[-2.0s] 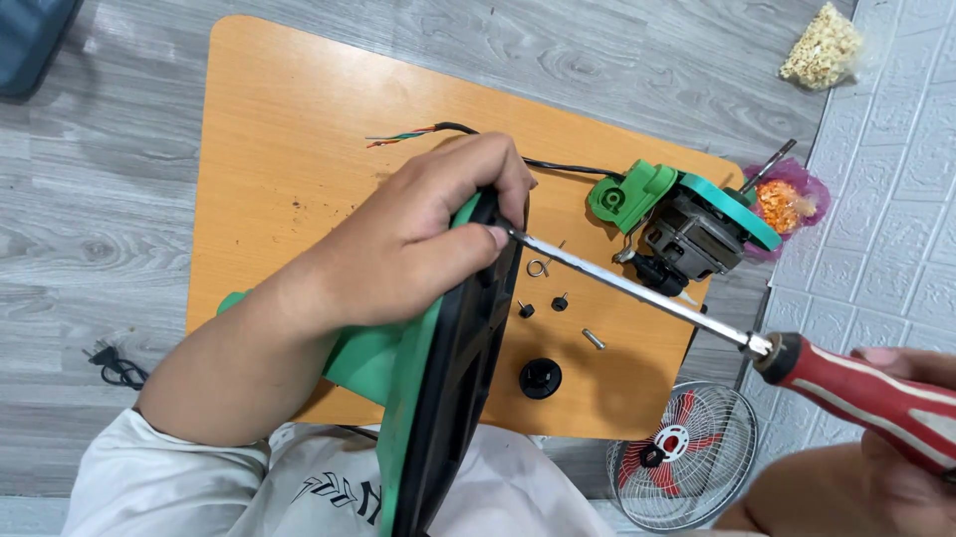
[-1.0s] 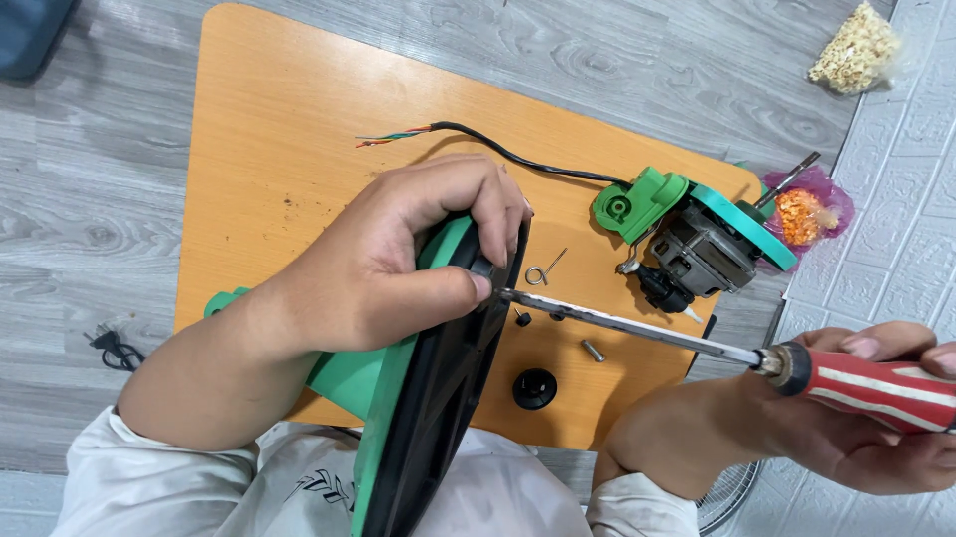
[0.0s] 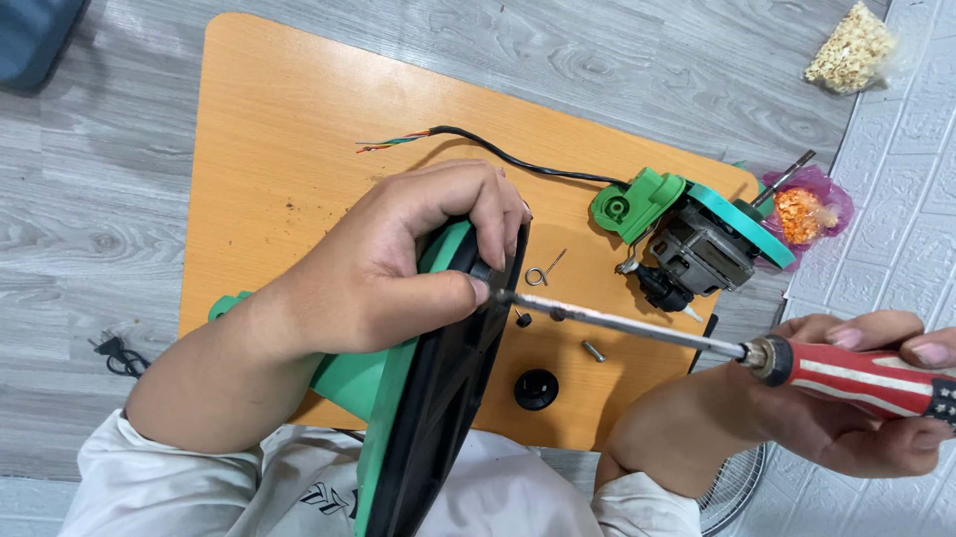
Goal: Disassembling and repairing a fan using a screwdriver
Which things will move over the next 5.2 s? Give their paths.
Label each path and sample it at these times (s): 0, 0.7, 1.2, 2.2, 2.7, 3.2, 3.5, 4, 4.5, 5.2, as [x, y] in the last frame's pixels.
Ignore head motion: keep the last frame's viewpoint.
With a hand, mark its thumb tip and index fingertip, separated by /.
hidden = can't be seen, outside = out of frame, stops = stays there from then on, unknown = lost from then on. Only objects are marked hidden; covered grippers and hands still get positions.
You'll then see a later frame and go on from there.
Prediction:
red and white handled screwdriver: [732, 351] [734, 331] [729, 357] [723, 387] [725, 371] [719, 380] [719, 388] [712, 407] [727, 344] [709, 330]
green and black fan base: [423, 380] [427, 382] [429, 380] [436, 384] [435, 382] [438, 376] [438, 375] [437, 384] [433, 394] [425, 401]
left hand: [469, 295]/[481, 272] [471, 294]/[483, 271] [471, 284]/[485, 262] [468, 274]/[485, 252] [469, 276]/[487, 255] [468, 274]/[488, 249] [463, 276]/[490, 250] [466, 271]/[488, 249] [459, 263]/[480, 245] [457, 265]/[475, 251]
right hand: [850, 311]/[900, 405] [854, 303]/[905, 392] [898, 465]/[917, 385] outside/[917, 445] outside/[920, 421] [916, 406]/[922, 514] outside outside/[902, 495] [863, 470]/[916, 385] [803, 395]/[817, 396]

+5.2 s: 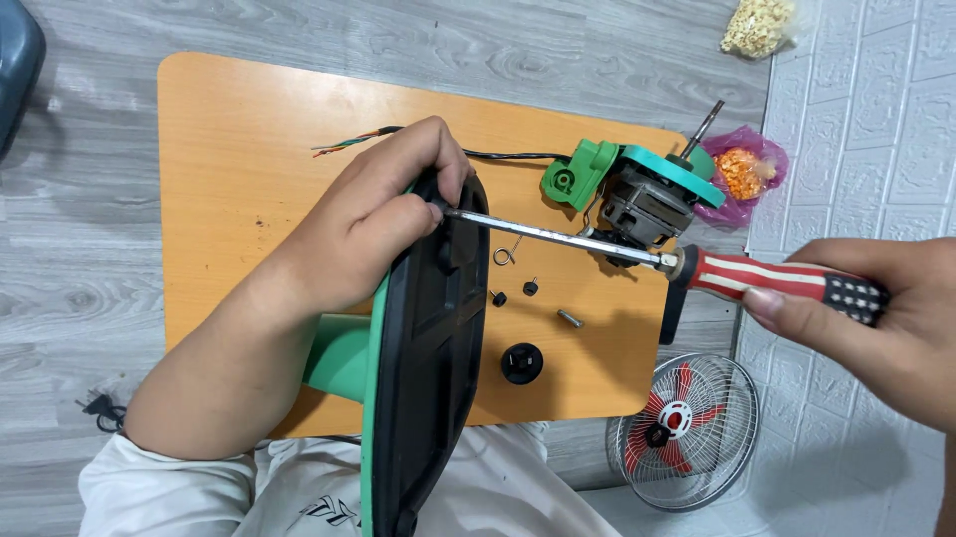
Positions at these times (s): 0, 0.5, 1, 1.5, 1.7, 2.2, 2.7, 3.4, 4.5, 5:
red and white handled screwdriver: [669, 263] [671, 251] [703, 239] [713, 245] [712, 255] [702, 256] [691, 270] [671, 272] [683, 334] [672, 305]
green and black fan base: [418, 343] [423, 345] [434, 336] [426, 330] [425, 330] [428, 320] [432, 318] [422, 288] [443, 282] [442, 288]
left hand: [428, 217]/[441, 203] [428, 209]/[448, 197] [445, 205]/[464, 190] [457, 157]/[466, 182] [458, 177]/[468, 189] [457, 169]/[465, 183] [458, 202]/[459, 192] [434, 224]/[450, 204] [433, 252]/[444, 225] [434, 257]/[445, 229]
right hand: [757, 299]/[771, 300] [748, 273]/[741, 242] [806, 254]/[771, 240] [803, 306]/[850, 227] [810, 270]/[826, 260] [829, 269]/[831, 235] [878, 371]/[867, 298] [841, 305]/[834, 253] [789, 322]/[841, 294] [835, 354]/[836, 295]

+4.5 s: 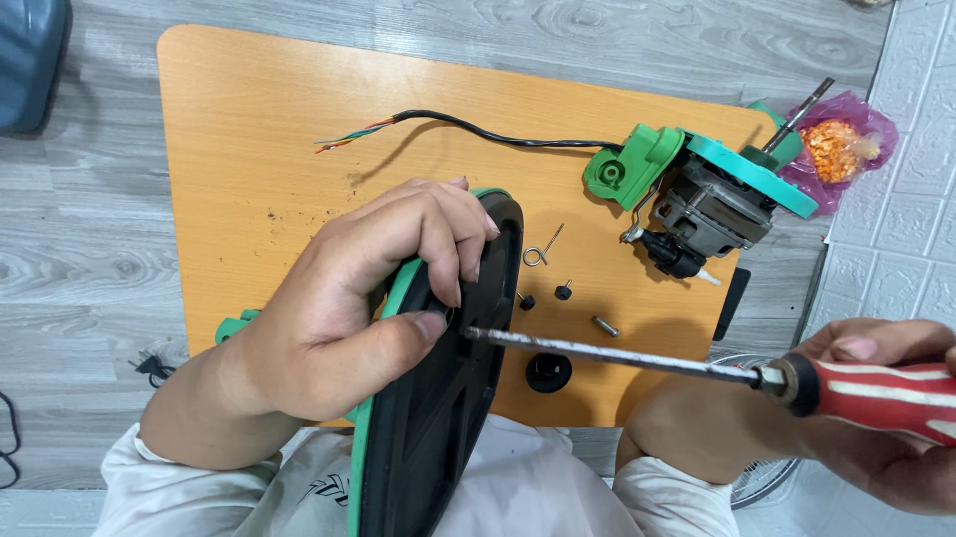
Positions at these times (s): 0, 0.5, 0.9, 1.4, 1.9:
red and white handled screwdriver: [732, 374] [722, 360] [723, 377] [724, 396] [728, 381]
green and black fan base: [430, 380] [430, 387] [426, 388] [421, 396] [417, 403]
right hand: [869, 378]/[949, 360] [935, 462]/[949, 389] unknown

